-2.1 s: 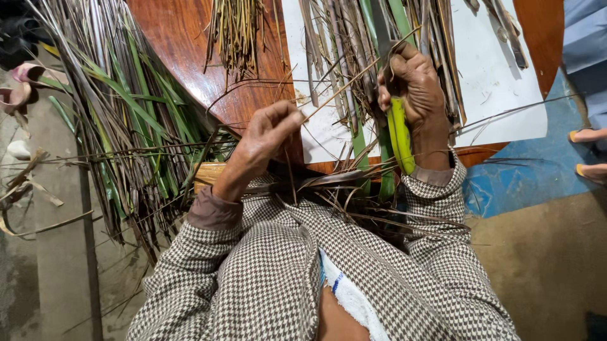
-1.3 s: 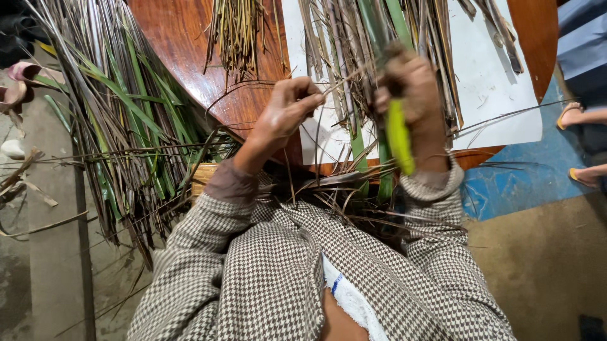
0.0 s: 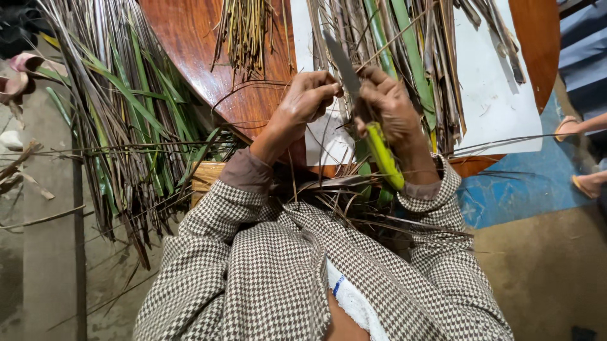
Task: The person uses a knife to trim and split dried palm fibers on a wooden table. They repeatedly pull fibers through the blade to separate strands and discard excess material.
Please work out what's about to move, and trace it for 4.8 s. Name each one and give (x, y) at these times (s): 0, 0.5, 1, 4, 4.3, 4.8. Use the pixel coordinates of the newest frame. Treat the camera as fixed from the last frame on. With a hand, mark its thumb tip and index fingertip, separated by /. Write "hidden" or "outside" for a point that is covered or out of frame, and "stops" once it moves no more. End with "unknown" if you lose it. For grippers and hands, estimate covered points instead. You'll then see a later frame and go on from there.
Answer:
knife with yellow-green handle: (367, 116) (390, 99) (365, 119) (405, 84) (409, 85) (421, 89)
left hand: (337, 85)/(337, 91) (342, 84)/(337, 92) (352, 84)/(355, 80) outside (345, 44)/(356, 31) (356, 77)/(350, 72)
right hand: (357, 87)/(354, 73) (390, 66)/(384, 57) (356, 90)/(353, 78) (412, 62)/(407, 48) (417, 61)/(414, 50) (424, 62)/(408, 47)

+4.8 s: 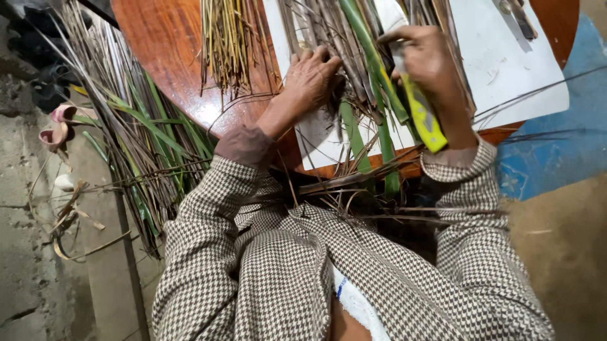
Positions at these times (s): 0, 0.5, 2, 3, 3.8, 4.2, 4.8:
knife with yellow-green handle: (406, 78) (393, 86) (451, 31) (378, 79) (352, 82) (374, 91) (355, 130)
long brown dried palm leaf: hidden hidden (433, 10) (377, 32) (352, 29) (342, 22) (339, 20)
dried palm leaf with yellow edge: hidden hidden (428, 24) (344, 41) (340, 48) (338, 51) hidden
left hand: (341, 76)/(335, 72) (346, 90)/(357, 66) (346, 87)/(351, 70) (350, 80)/(351, 76) (340, 83)/(339, 77) (306, 59)/(310, 63) (301, 52)/(292, 54)
right hand: (403, 49)/(382, 37) (376, 65)/(381, 69) (444, 25)/(434, 17) (367, 36)/(364, 47) (343, 39)/(335, 48) (364, 63)/(382, 17) (339, 100)/(339, 58)

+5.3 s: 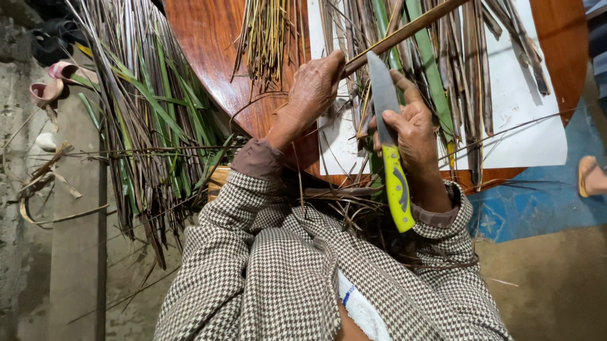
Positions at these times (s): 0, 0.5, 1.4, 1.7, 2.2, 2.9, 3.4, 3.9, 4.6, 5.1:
knife with yellow-green handle: (389, 142) (383, 147) (388, 146) (394, 141) (391, 143) (385, 145) (385, 142) (386, 124) (408, 108) (379, 115)
long brown dried palm leaf: (403, 33) (404, 39) (398, 47) (399, 42) (404, 44) (392, 39) (378, 39) (410, 55) (375, 71) (345, 76)
left hand: (344, 66)/(339, 69) (346, 60)/(340, 67) (336, 71)/(340, 73) (324, 67)/(336, 73) (327, 68)/(337, 68) (332, 66)/(336, 69) (333, 68)/(332, 71) (346, 99)/(349, 93) (290, 100)/(286, 104) (315, 79)/(322, 74)
right hand: (383, 113)/(391, 72) (376, 117)/(380, 77) (372, 116)/(371, 81) (373, 111)/(365, 90) (373, 114)/(368, 92) (368, 114)/(364, 89) (367, 110)/(363, 88) (372, 96)/(369, 88) (400, 80)/(392, 68) (373, 84)/(367, 70)

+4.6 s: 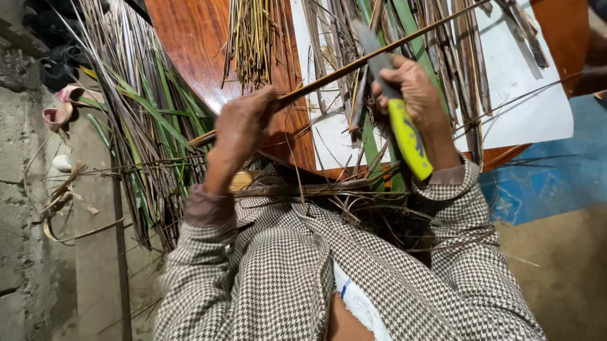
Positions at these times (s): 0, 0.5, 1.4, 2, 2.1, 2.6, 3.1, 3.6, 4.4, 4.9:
knife with yellow-green handle: (395, 99) (365, 109) (376, 104) (348, 114) (350, 113) (362, 106) (360, 107) (370, 102) (363, 107) (364, 107)
long brown dried palm leaf: (356, 65) (328, 73) (271, 100) (295, 96) (295, 99) (243, 126) (257, 127) (245, 136) (244, 151) (234, 157)
left hand: (275, 102)/(271, 107) (299, 80)/(305, 74) (271, 95)/(268, 97) (327, 76)/(329, 70) (327, 76)/(329, 73) (282, 102)/(284, 96) (311, 94)/(316, 82) (309, 90)/(316, 89) (332, 83)/(333, 84) (291, 117)/(294, 115)
right hand: (383, 71)/(374, 60) (355, 78)/(348, 65) (364, 75)/(354, 69) (342, 83)/(341, 69) (341, 82)/(336, 72) (354, 76)/(344, 68) (353, 77)/(348, 69) (360, 73)/(352, 66) (354, 76)/(346, 68) (355, 79)/(349, 74)

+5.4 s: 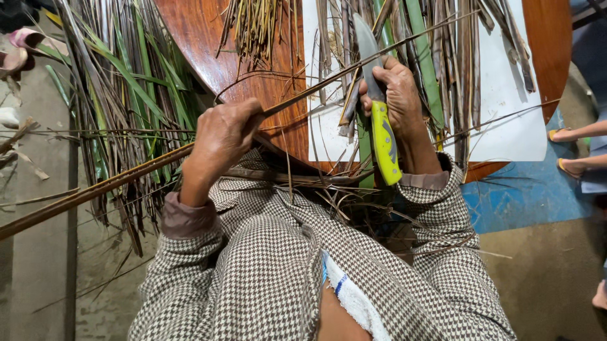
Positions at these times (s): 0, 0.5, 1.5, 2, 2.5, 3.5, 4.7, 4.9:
knife with yellow-green handle: (377, 99) (376, 101) (397, 90) (368, 117) (373, 113) (376, 114) (385, 105) (421, 85)
long brown dried palm leaf: (213, 140) (238, 137) (148, 75) (253, 109) (296, 96) (267, 111) (304, 84) (330, 75)
left hand: (260, 117)/(256, 117) (299, 106)/(297, 101) (162, 70)/(168, 71) (311, 65)/(310, 70) (336, 63)/(335, 66) (341, 65)/(336, 66) (329, 71)/(326, 66) (309, 83)/(304, 84)
right hand: (374, 67)/(370, 62) (372, 70)/(368, 66) (405, 64)/(403, 62) (360, 87)/(345, 53) (364, 82)/(354, 52) (368, 80)/(354, 54) (377, 69)/(367, 54) (421, 51)/(419, 38)

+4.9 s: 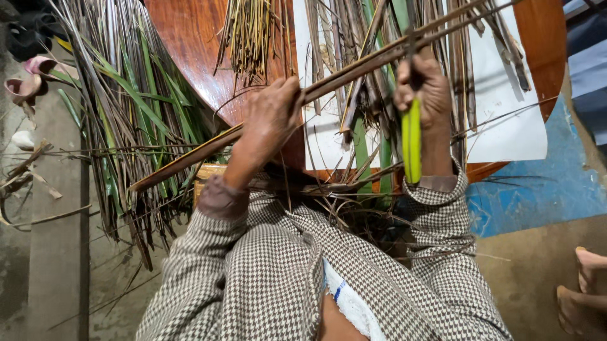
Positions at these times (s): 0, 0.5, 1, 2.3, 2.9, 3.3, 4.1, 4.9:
knife with yellow-green handle: (412, 93) (388, 106) (402, 96) (387, 115) (384, 116) (386, 86) (407, 65) (375, 92)
long brown dried palm leaf: (322, 87) (337, 80) (379, 65) (366, 31) (379, 35) (394, 29) (388, 34) (390, 28)
left hand: (303, 97)/(298, 98) (304, 99)/(306, 89) (300, 115)/(297, 113) (311, 68)/(315, 65) (319, 74)/(325, 69) (321, 87)/(333, 74) (311, 114)/(313, 109) (345, 107)/(346, 99)
right hand: (408, 60)/(406, 48) (378, 75)/(372, 66) (399, 61)/(390, 50) (369, 98)/(383, 54) (362, 97)/(384, 57) (374, 75)/(385, 38) (378, 56)/(396, 37) (352, 90)/(358, 77)

